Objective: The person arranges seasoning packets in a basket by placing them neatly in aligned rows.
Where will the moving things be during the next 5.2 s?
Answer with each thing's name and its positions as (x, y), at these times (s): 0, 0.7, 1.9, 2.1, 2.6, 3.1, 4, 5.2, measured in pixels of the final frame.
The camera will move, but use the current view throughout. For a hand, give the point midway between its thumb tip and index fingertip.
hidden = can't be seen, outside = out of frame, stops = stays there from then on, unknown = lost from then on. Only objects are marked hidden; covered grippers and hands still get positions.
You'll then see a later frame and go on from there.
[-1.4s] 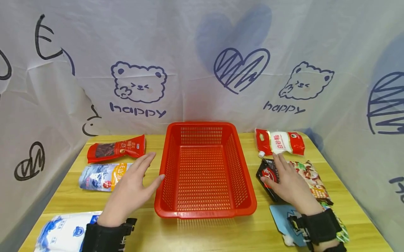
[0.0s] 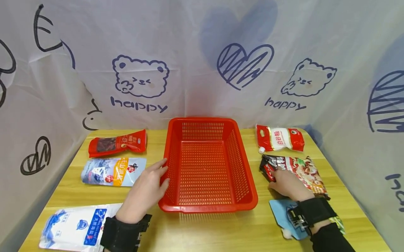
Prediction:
black fish seasoning packet: (295, 174) (299, 169) (284, 154) (286, 150) (290, 133) (274, 128) (241, 138) (225, 146)
left hand: (169, 170) (169, 170) (168, 170) (168, 169) (169, 170) (169, 170) (181, 162) (202, 153)
right hand: (267, 180) (280, 169) (294, 146) (296, 144) (301, 131) (286, 127) (256, 136) (231, 146)

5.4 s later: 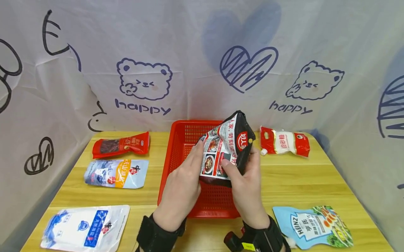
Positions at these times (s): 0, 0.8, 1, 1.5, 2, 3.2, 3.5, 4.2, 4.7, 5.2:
black fish seasoning packet: (225, 150) (204, 144) (203, 144) (206, 149) (204, 150) (213, 158) (215, 140) (211, 125) (209, 126) (207, 125)
left hand: (200, 155) (181, 153) (182, 155) (187, 152) (178, 147) (182, 156) (172, 156) (171, 166) stops
right hand: (228, 150) (234, 141) (230, 142) (222, 148) (219, 153) (237, 147) (238, 132) (225, 117) (219, 118) (218, 114)

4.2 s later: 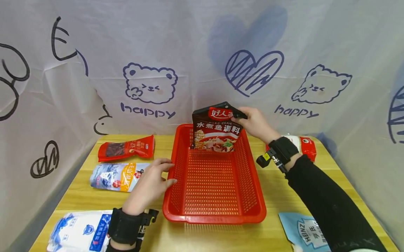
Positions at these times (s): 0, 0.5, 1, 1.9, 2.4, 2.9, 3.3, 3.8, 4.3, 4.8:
red and white spouted sugar pouch: (300, 146) (300, 146) (300, 146) (300, 146) (300, 146) (300, 146) (293, 147) (291, 146) (288, 150) (286, 152)
right hand: (230, 121) (224, 121) (223, 117) (238, 109) (274, 117) (286, 142) (287, 148) (287, 146) (285, 150) (285, 150)

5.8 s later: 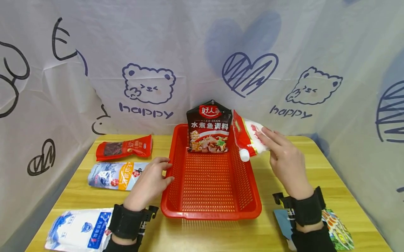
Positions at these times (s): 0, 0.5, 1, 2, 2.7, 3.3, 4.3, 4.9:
red and white spouted sugar pouch: (254, 137) (228, 143) (220, 143) (213, 148) (205, 151) (203, 158) (213, 180) (215, 170)
left hand: (172, 170) (173, 169) (173, 168) (196, 153) (189, 151) (184, 152) (201, 165) (192, 154)
right hand: (260, 138) (236, 144) (229, 149) (218, 152) (213, 152) (220, 151) (217, 162) (225, 158)

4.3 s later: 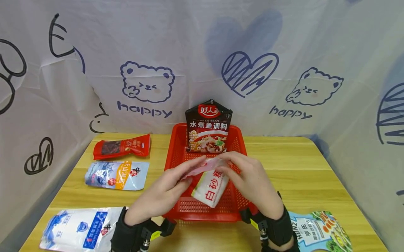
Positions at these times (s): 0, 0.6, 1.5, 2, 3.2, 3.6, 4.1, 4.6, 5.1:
red and white spouted sugar pouch: (208, 182) (207, 173) (207, 159) (205, 160) (207, 172) (208, 171) (209, 172) (214, 162) (213, 143)
left hand: (199, 166) (189, 154) (198, 162) (191, 164) (196, 168) (195, 169) (193, 167) (187, 163) (164, 157)
right hand: (215, 162) (223, 158) (223, 155) (219, 154) (223, 152) (228, 149) (229, 150) (224, 135) (212, 122)

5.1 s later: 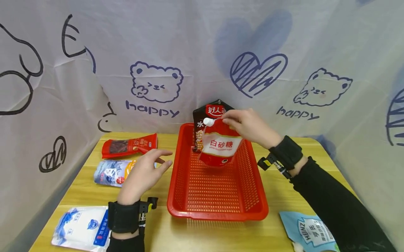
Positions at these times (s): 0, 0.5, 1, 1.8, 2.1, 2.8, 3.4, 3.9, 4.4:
red brown sugar packet: (129, 146) (129, 146) (129, 146) (129, 146) (129, 146) (129, 146) (129, 146) (129, 146) (139, 145)
left hand: (173, 156) (178, 165) (178, 166) (179, 166) (179, 166) (179, 166) (164, 136) (148, 129) (138, 146)
right hand: (220, 122) (215, 121) (212, 123) (245, 127) (252, 144) (247, 154) stops

